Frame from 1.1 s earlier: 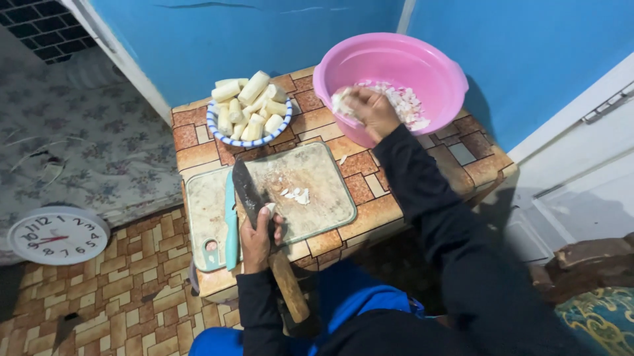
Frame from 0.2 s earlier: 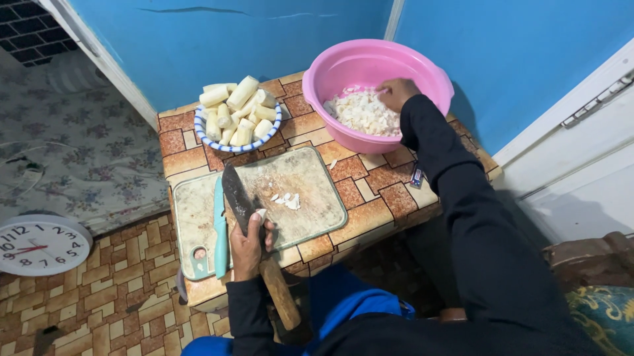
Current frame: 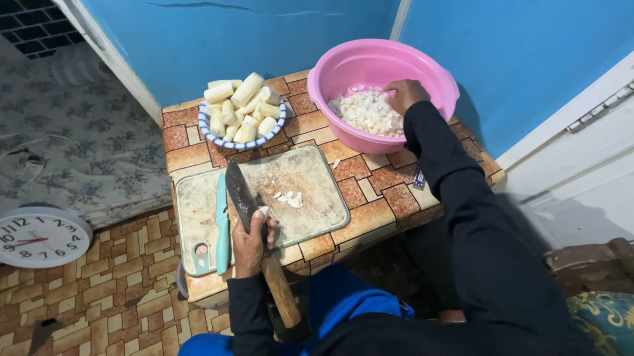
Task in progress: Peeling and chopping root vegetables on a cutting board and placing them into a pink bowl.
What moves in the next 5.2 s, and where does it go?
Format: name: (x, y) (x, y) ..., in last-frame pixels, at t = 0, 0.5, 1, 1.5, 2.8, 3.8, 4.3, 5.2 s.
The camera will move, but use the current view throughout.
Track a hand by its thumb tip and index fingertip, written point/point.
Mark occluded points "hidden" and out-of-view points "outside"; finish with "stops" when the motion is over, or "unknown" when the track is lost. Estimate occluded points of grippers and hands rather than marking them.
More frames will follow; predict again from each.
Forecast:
small bunch of white vegetable bits: (289, 199) (289, 199) (286, 201) (285, 201) (301, 181) hidden hidden hidden
right hand: (389, 100)/(383, 92) (311, 164)/(300, 160) (296, 200)/(277, 198) (295, 197)/(276, 200) (298, 183)/(294, 179) (380, 97)/(376, 93) (299, 202)/(297, 194) (284, 183)/(285, 181)

